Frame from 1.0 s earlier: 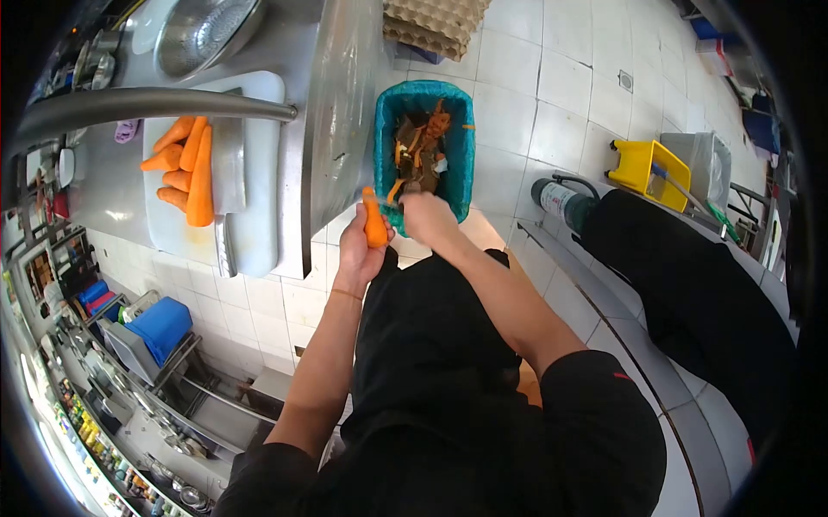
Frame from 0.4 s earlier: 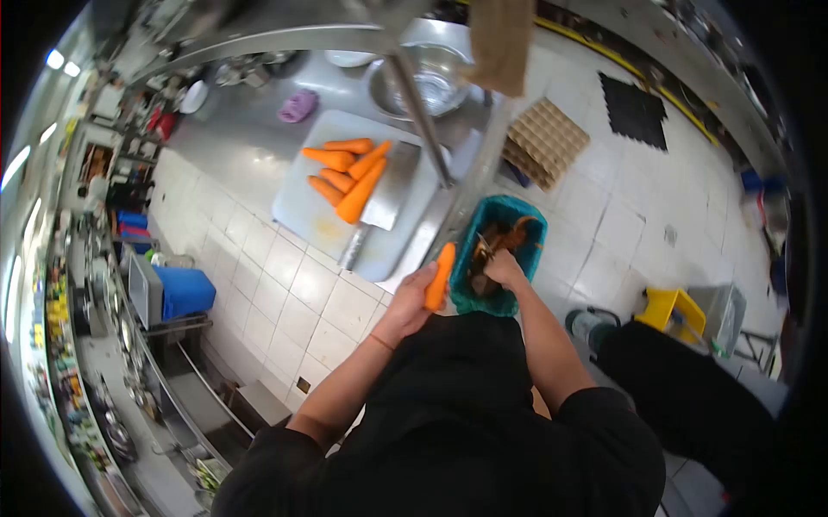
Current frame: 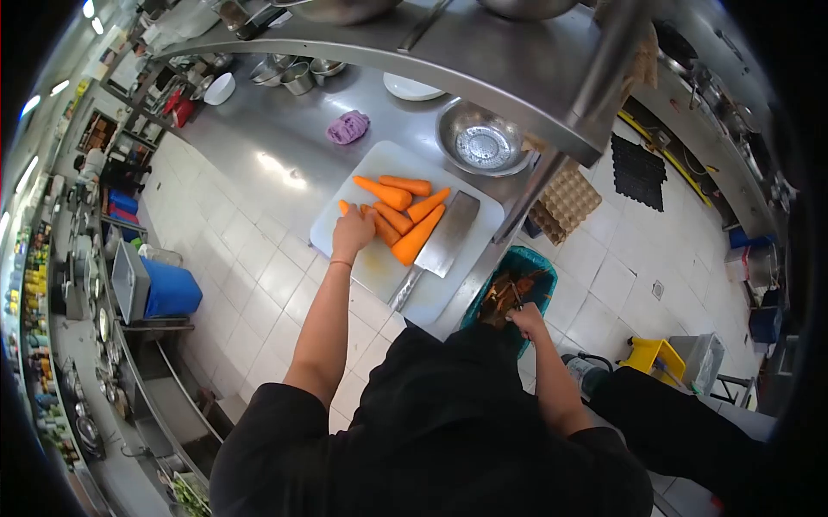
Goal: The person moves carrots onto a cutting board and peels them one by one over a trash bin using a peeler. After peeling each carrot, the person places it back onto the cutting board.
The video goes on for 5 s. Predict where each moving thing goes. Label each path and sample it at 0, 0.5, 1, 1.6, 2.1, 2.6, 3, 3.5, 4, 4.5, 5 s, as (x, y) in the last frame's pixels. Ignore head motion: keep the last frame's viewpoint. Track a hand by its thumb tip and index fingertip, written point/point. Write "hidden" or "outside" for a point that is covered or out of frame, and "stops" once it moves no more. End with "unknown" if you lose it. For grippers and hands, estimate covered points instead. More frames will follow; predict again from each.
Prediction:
orange carrot: (406, 185) (421, 159) (489, 294) (493, 320) stops
metal vegetable peeler: (516, 297) (516, 306) (510, 313) (498, 328) (488, 334) (504, 302) (492, 334) (503, 307) (494, 328) (491, 331) (496, 301)
left hand: (367, 208)/(354, 202) (414, 165)/(425, 150) (486, 276)/(499, 286) (489, 307)/(500, 312) (485, 310)/(492, 316) (490, 313)/(499, 319) (483, 312)/(493, 314) (484, 313)/(493, 319) (486, 310)/(495, 315) (487, 309)/(494, 315) (493, 311)/(504, 316)
right hand: (508, 311)/(515, 318) (508, 315)/(513, 324) (518, 323)/(521, 322) (513, 335)/(512, 336) (503, 344)/(501, 345) (513, 316)/(510, 315) (505, 345)/(503, 347) (511, 320)/(508, 320) (507, 336)/(505, 339) (503, 341)/(502, 343) (506, 316)/(503, 316)

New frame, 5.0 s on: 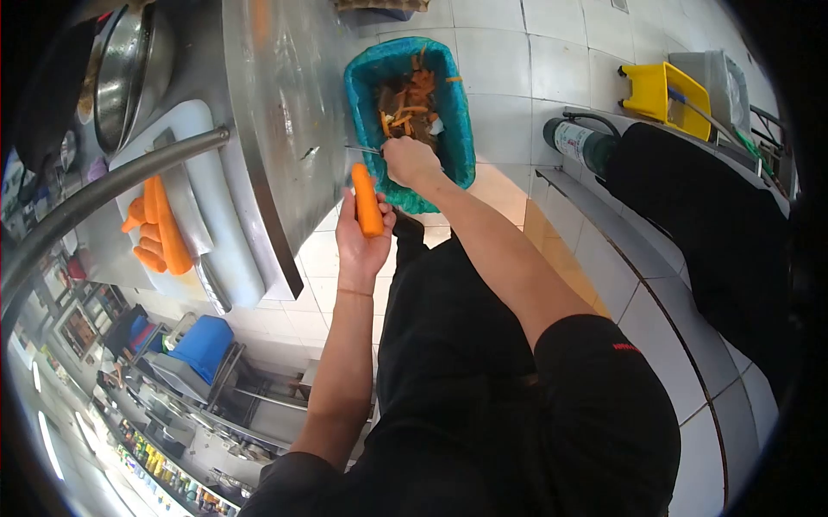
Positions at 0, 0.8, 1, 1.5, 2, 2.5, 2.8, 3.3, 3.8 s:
orange carrot: (366, 200) (362, 202) (362, 195) (363, 203) (372, 205) (364, 197) (364, 207) (366, 214) (175, 295)
metal vegetable peeler: (367, 150) (367, 155) (374, 214) (373, 174) (372, 158) (374, 217) (365, 149) (372, 170) (395, 166)
left hand: (347, 186)/(372, 178) (343, 185)/(367, 179) (343, 181)/(363, 176) (342, 184)/(369, 178) (353, 188)/(375, 182) (343, 181)/(365, 176) (346, 189)/(375, 182) (343, 198)/(367, 196) (166, 292)/(162, 282)
right hand: (395, 158)/(394, 158) (394, 165)/(390, 162) (406, 212)/(402, 211) (397, 180)/(392, 175) (393, 166)/(394, 164) (404, 217)/(405, 218) (392, 161)/(391, 159) (397, 181)/(397, 180) (402, 185)/(419, 188)

